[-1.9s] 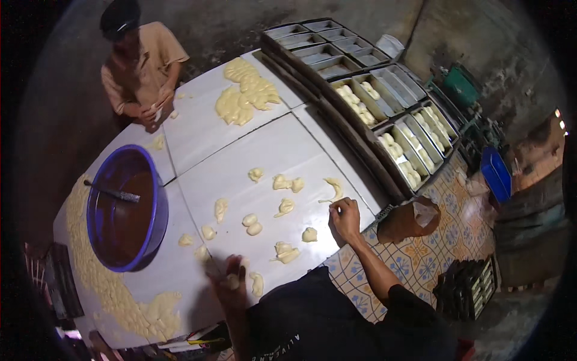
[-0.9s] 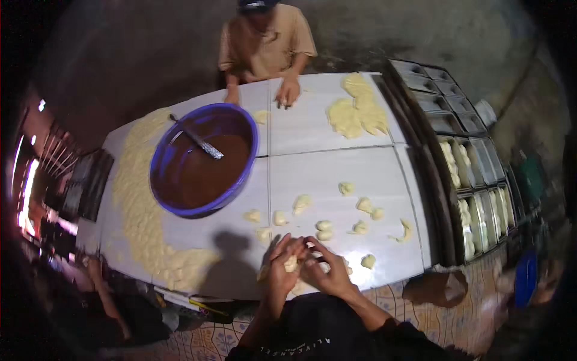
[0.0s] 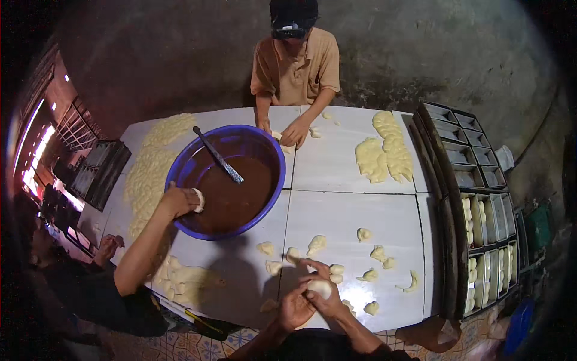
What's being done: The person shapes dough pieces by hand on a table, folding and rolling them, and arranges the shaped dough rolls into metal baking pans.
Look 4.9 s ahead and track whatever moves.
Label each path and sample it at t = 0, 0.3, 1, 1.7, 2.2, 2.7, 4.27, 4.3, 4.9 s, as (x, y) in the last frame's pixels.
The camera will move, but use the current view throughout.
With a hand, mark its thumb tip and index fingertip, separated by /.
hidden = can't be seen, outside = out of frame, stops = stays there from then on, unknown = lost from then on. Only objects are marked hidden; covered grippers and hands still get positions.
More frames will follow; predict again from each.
pale filled dough roll: (318, 289) (262, 196) (306, 268) (330, 309) (348, 282) stops
pale dough piece: (370, 275) (370, 275) (370, 275) (370, 275) (370, 275) (395, 271) (308, 260) (304, 262) (331, 303)
left hand: (289, 282)/(308, 277) (247, 179)/(265, 185) (292, 263)/(294, 256) (326, 304)/(324, 297) (305, 288)/(308, 286) (308, 292)/(311, 289) (273, 235)/(300, 243) (277, 241)/(303, 248) (326, 296)/(327, 297)
right hand: (302, 297)/(301, 271) (332, 282)/(336, 242) (314, 270)/(310, 264) (331, 303)/(334, 288) (351, 289)/(354, 269) (391, 269)/(392, 262) (319, 267)/(310, 259) (318, 268)/(310, 262) (328, 299)/(326, 292)

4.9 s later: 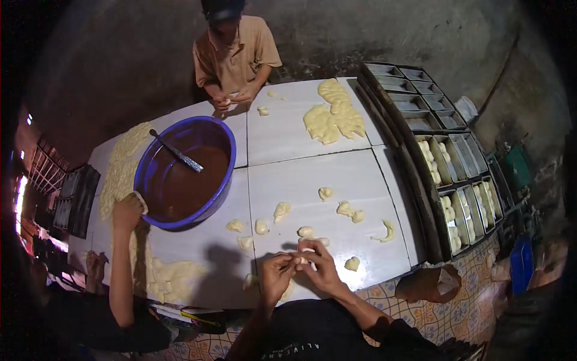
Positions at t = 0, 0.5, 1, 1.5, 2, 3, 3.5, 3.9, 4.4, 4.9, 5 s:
pale filled dough roll: (322, 242) (322, 242) (322, 242) (328, 252) (334, 261) hidden hidden hidden hidden hidden hidden
pale oval dough roll: (306, 232) (306, 232) (306, 232) (321, 241) (336, 251) hidden hidden hidden hidden hidden hidden
pale oval dough roll: (306, 240) (306, 240) (306, 240) (309, 241) (328, 257) hidden hidden hidden hidden hidden hidden
pale dough piece: (302, 261) (309, 276) (315, 272) (321, 269) (327, 266) hidden hidden hidden hidden hidden hidden
pale dough piece: (326, 269) (326, 269) (326, 269) (326, 269) (326, 269) (326, 269) (326, 269) (326, 269) (326, 269) (313, 257) (313, 255)
left hand: (298, 257)/(299, 258) (295, 282)/(288, 268) (297, 291)/(294, 283) (301, 283)/(297, 276) (292, 283)/(291, 277) (275, 281)/(284, 269) (282, 253)/(292, 259) (286, 235)/(273, 227) (431, 240)/(415, 209) (247, 242)/(255, 240) (242, 242)/(255, 249)
right hand: (300, 260)/(296, 252) (311, 277)/(300, 265) (319, 242)/(315, 221) (311, 250)/(305, 222) (345, 237)/(321, 241) (456, 156)/(455, 144) (454, 178)/(449, 171) (489, 183)/(475, 177) (431, 203)/(414, 179) (319, 258)/(314, 250) (317, 252)/(314, 241)

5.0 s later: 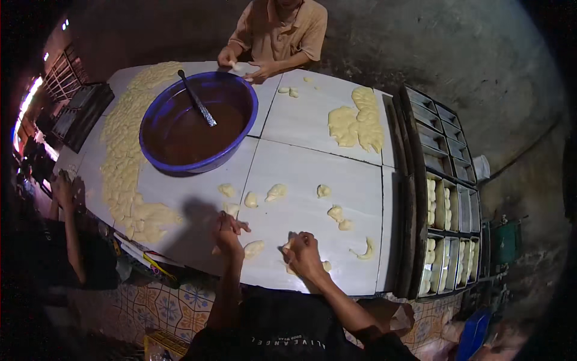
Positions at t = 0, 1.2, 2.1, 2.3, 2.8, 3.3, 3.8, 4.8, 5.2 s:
pale dough piece: (288, 245) hidden (269, 224) (277, 239) (281, 246) hidden hidden hidden hidden
pale elongated dough piece: (276, 191) (276, 191) (276, 191) (276, 191) (276, 191) (277, 188) (279, 210) (217, 156) (260, 202)
left hand: (227, 209)/(237, 220) (223, 119)/(221, 125) (267, 230)/(269, 212) (273, 235)/(276, 233) (272, 242)/(259, 214) (248, 224)/(246, 219) (275, 213)/(278, 205) (231, 130)/(228, 140) (252, 188)/(261, 186)
right hand: (294, 244)/(295, 233) (271, 217)/(286, 187) (275, 226)/(273, 216) (275, 234)/(273, 227) (285, 249)/(281, 235) (268, 203)/(277, 186) (277, 211)/(285, 196) (275, 203)/(280, 181) (272, 206)/(268, 204)

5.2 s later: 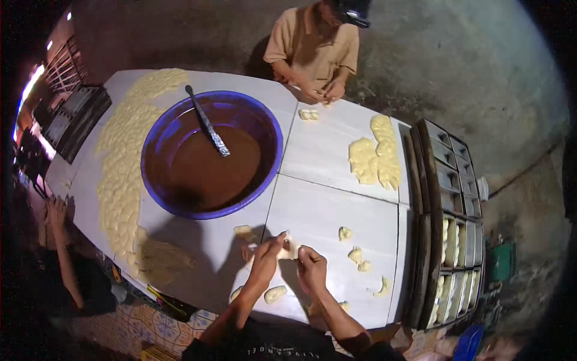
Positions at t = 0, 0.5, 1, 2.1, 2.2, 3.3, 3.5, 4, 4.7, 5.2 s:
pale elongated dough piece: (288, 249) (298, 282) (307, 294) (317, 279) stops
small pale dough piece: (273, 244) (273, 244) (273, 244) (268, 248) (273, 259) (286, 249) (289, 247) (307, 283) (313, 301) (334, 284)
left hand: (282, 238)/(288, 233) (297, 277)/(297, 275) (302, 300)/(301, 277) (253, 269)/(254, 265) (253, 271)/(253, 260) (261, 165)/(249, 178) (253, 210)/(286, 226) (299, 280)/(299, 270) (310, 295)/(304, 284) (306, 294)/(302, 274)
right hand: (297, 251)/(292, 248) (304, 279)/(302, 272) (312, 292)/(306, 276) (269, 249)/(267, 241) (269, 262)/(270, 249) (295, 264)/(302, 235) (297, 253)/(286, 242) (310, 275)/(312, 270) (312, 293)/(312, 289) (328, 287)/(337, 267)

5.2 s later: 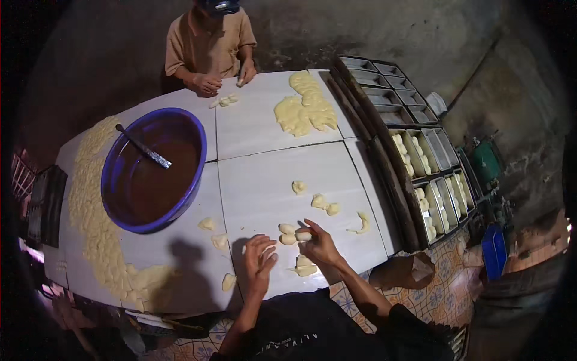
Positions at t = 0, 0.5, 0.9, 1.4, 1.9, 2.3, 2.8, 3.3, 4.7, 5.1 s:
round pale dough piece: (325, 256) (319, 254) (274, 250) (260, 235) (248, 219) (262, 242) (285, 260) (309, 232) hidden hidden
left hand: (279, 256)/(266, 238) (277, 252)/(277, 246) (271, 248)/(269, 246) (177, 157)/(177, 161) (196, 198)/(238, 199) (266, 247)/(252, 227) (280, 251)/(278, 254) (272, 253)/(268, 241) (235, 250)/(251, 251) (283, 235)/(301, 245)
right hand: (306, 244)/(305, 221) (316, 262)/(316, 248) (281, 234)/(267, 230) (259, 255)/(254, 209) (261, 222)/(254, 217) (273, 250)/(265, 237) (283, 259)/(278, 248) (309, 240)/(302, 228) (373, 216)/(368, 200) (437, 147)/(435, 151)

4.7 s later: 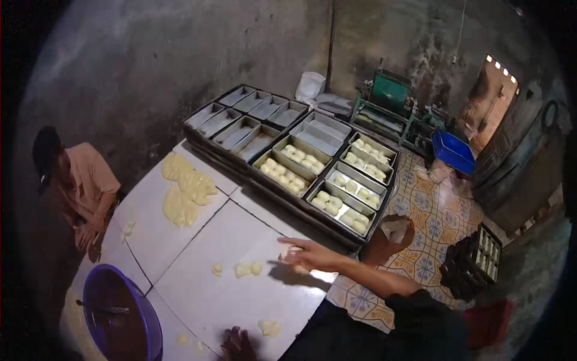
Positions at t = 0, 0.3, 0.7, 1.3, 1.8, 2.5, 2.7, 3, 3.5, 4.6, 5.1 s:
left hand: (214, 345)/(224, 340) (233, 316)/(252, 316) (313, 274)/(301, 268) (309, 287)/(305, 289) (318, 292)/(315, 292) (304, 283)/(302, 287) (304, 280)/(300, 285) (304, 279)/(299, 284) (302, 274)/(293, 280) (301, 280)/(286, 287) (277, 280)/(261, 276)
right hand: (288, 257)/(279, 242) (319, 135)/(321, 139) (314, 146)/(317, 145) (311, 146)/(303, 142) (317, 156)/(310, 151) (317, 159)/(309, 151) (317, 158)/(306, 153) (322, 157)/(300, 148) (310, 148)/(301, 139) (316, 138)/(307, 132) (399, 226)/(371, 229)

